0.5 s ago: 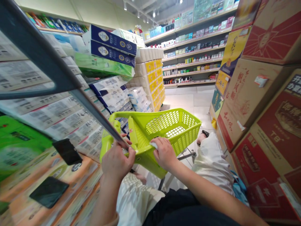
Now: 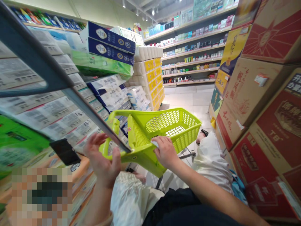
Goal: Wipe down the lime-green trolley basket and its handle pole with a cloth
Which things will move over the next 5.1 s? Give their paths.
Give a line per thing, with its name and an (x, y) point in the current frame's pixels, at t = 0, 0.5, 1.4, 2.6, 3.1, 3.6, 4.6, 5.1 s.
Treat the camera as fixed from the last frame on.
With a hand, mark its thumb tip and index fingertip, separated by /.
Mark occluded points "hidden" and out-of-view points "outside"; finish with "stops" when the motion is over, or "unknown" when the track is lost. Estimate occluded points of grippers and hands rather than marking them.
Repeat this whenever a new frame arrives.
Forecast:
small white cloth: (155, 144) (156, 144) (155, 144) (162, 142) (160, 142) (160, 142) (155, 145) (153, 145)
left hand: (117, 147)/(102, 134) (148, 156)/(147, 142) (149, 156)/(146, 144) stops
right hand: (157, 149)/(151, 142) (157, 148)/(151, 142) (158, 149)/(152, 142) (163, 146)/(157, 139) (162, 147)/(156, 140) (162, 147)/(155, 140) (158, 149)/(151, 142) (156, 148)/(150, 143)

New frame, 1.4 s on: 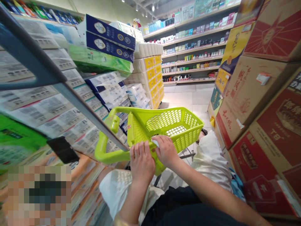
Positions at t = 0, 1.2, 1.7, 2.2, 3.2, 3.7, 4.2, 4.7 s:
small white cloth: (156, 143) (162, 140) (161, 140) (161, 141) (155, 143) (153, 143) stops
right hand: (158, 147)/(152, 140) (163, 145)/(157, 138) (163, 145)/(156, 138) (162, 145)/(156, 139) (158, 147)/(151, 141) (157, 146)/(150, 141) stops

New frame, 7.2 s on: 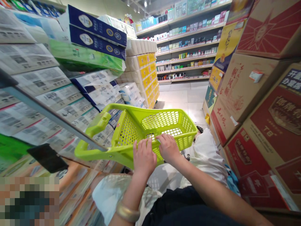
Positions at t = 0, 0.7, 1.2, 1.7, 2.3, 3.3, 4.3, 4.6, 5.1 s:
small white cloth: (159, 140) (156, 143) (155, 143) (163, 143) (164, 144) (158, 144) (163, 141) (172, 139) (162, 141)
left hand: (149, 151)/(150, 139) (148, 154)/(148, 141) (148, 154)/(147, 142) (148, 156)/(147, 143) (145, 156)/(145, 143) (147, 155)/(147, 142) (154, 154)/(153, 140) stops
right hand: (162, 144)/(156, 138) (159, 147)/(153, 142) (158, 148)/(152, 142) (165, 148)/(159, 142) (166, 148)/(160, 142) (160, 147)/(154, 142) (167, 144)/(161, 139) (174, 142)/(168, 138) (164, 145)/(158, 140)

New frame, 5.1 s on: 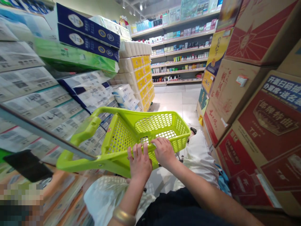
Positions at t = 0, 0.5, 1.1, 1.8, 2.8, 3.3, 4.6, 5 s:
lime-green shopping trolley: (137, 135) (138, 134) (141, 133) (142, 129) (142, 131) (143, 131) (146, 132) (147, 130)
small white cloth: (155, 144) (163, 140) (170, 136) (174, 133) (162, 147) (163, 150) (165, 154) (171, 154)
left hand: (146, 157)/(146, 143) (149, 156)/(148, 141) (153, 156)/(152, 141) (144, 149)/(146, 136) (151, 155)/(152, 142) (151, 156)/(152, 145) (153, 159)/(154, 149) (153, 156)/(154, 147)
right hand: (157, 148)/(151, 143) (167, 143)/(161, 138) (172, 140)/(167, 135) (176, 135)/(170, 131) (164, 150)/(158, 144) (165, 152)/(159, 145) (167, 156)/(162, 150) (172, 156)/(166, 149)

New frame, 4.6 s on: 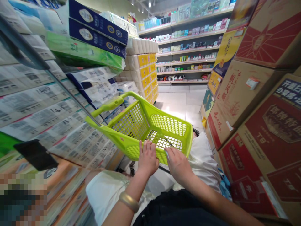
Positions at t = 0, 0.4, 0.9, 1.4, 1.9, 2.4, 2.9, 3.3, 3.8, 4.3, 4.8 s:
small white cloth: (167, 153) (173, 154) (167, 154) (164, 156) (163, 162) (155, 157) (161, 148) (150, 153) (152, 152) (164, 143) (168, 142)
left hand: (155, 157)/(156, 147) (155, 155)/(156, 146) (152, 154)/(155, 145) (147, 152)/(151, 145) (138, 150)/(145, 141) (144, 160)/(149, 145) (146, 161)/(148, 147) (145, 157)/(147, 146) (147, 158)/(148, 148) stops
right hand: (169, 156)/(164, 149) (174, 157)/(169, 149) (170, 156)/(164, 149) (169, 162)/(161, 152) (169, 167)/(159, 159) (157, 161)/(151, 155) (163, 151)/(157, 146) (152, 154)/(147, 149) (155, 153)/(150, 149) (165, 147)/(159, 143) (170, 146)/(164, 140)

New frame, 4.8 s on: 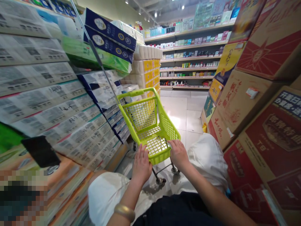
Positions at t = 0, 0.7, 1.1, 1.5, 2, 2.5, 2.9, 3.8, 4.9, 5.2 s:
small white cloth: (170, 145) (158, 150) (162, 149) (155, 156) (151, 158) (155, 156) (161, 152) (152, 158) (152, 159) (168, 151)
left hand: (147, 161)/(149, 151) (144, 162)/(146, 152) (142, 163)/(145, 155) (141, 164)/(145, 155) (142, 165)/(145, 155) (143, 165)/(146, 156) (143, 165)/(146, 155) (141, 166)/(145, 157) stops
right hand: (172, 149)/(165, 143) (161, 153)/(156, 149) (164, 153)/(158, 148) (157, 159)/(151, 155) (154, 161)/(148, 157) (159, 158)/(153, 155) (163, 155)/(158, 152) (154, 161)/(150, 159) (154, 162)/(151, 160) (170, 153)/(165, 152)

